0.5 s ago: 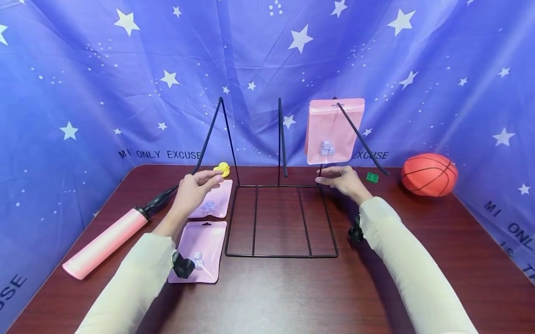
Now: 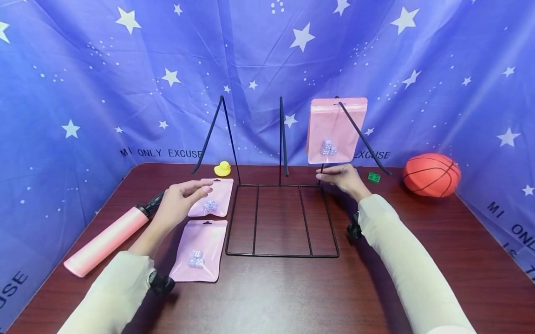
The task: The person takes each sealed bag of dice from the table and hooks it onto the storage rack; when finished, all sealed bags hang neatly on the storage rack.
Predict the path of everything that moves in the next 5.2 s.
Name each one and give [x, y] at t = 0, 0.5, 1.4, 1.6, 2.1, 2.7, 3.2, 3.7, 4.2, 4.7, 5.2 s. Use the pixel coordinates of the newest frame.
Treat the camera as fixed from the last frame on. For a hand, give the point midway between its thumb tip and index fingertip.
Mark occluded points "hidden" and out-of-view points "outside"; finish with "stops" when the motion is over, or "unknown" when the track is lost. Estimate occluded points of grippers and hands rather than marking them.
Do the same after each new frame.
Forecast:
pink sealed bag of dice: [200, 250] [200, 250] [200, 250] [200, 250] [200, 250] [199, 250] [196, 253] [195, 251] [201, 244] [210, 229] [212, 222]
left hand: [212, 186] [198, 202] [189, 220] [189, 223] [189, 229] [194, 244] [193, 242] [193, 235] [196, 228] [201, 218] [201, 214]

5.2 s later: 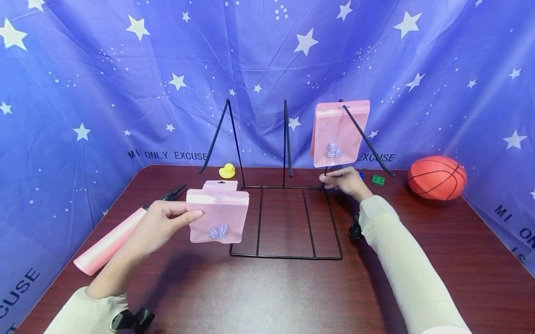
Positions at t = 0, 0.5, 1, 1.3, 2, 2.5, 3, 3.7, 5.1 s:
pink sealed bag of dice: [217, 216] [214, 211] [206, 199] [208, 195] [211, 191] [212, 185] [215, 173] [221, 155] [228, 132]
left hand: [206, 214] [199, 209] [190, 194] [192, 190] [196, 183] [197, 179] [200, 166] [205, 152] [216, 125]

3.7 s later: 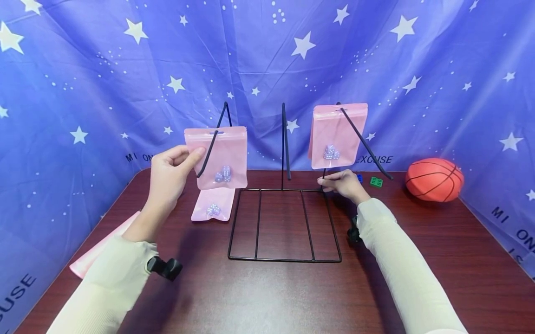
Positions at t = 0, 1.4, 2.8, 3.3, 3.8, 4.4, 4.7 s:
pink sealed bag of dice: [219, 158] [226, 135] stops
left hand: [204, 154] [214, 127] [208, 128] [198, 142] [195, 160] [198, 176] [199, 182]

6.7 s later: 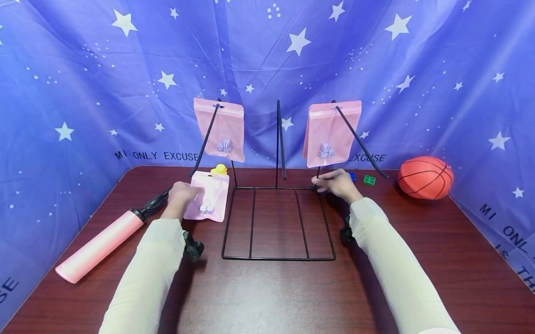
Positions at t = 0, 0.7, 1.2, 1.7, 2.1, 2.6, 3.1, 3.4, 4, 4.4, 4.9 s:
pink sealed bag of dice: [208, 196] [206, 195] [206, 196] [207, 195] [209, 198] [210, 202] [202, 204] [196, 197] [192, 193] [193, 192] [197, 190]
left hand: [199, 193] [197, 187] [198, 190] [197, 190] [196, 194] [196, 198] [183, 196] [177, 190] [173, 186] stops

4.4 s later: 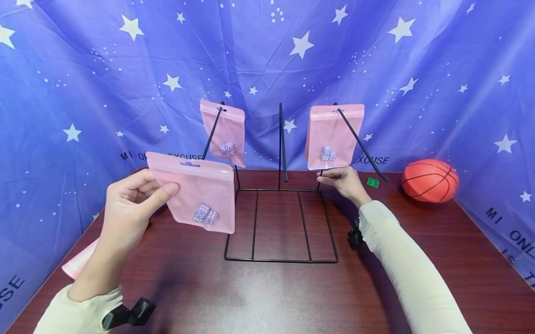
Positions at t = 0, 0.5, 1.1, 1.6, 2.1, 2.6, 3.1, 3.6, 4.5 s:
pink sealed bag of dice: [196, 192] [200, 191] [206, 192] [210, 204] [208, 208] [205, 205] stops
left hand: [177, 186] [180, 184] [187, 187] [191, 198] [190, 201] [187, 195] [184, 199] [187, 192] [182, 191]

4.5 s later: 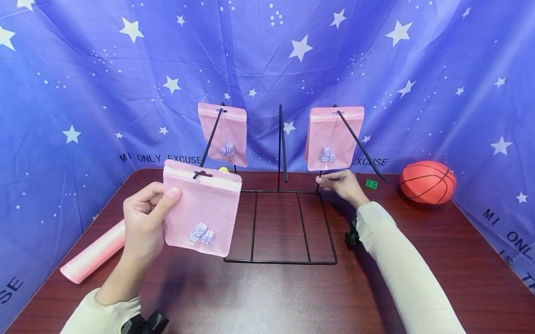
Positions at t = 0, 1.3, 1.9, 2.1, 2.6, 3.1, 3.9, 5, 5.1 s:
pink sealed bag of dice: [201, 208] [210, 171] [218, 158] [220, 154] [225, 142] [223, 137] stops
left hand: [182, 192] [195, 159] [201, 148] [205, 144] [209, 136] [209, 128] [209, 126] [205, 144] [206, 145]

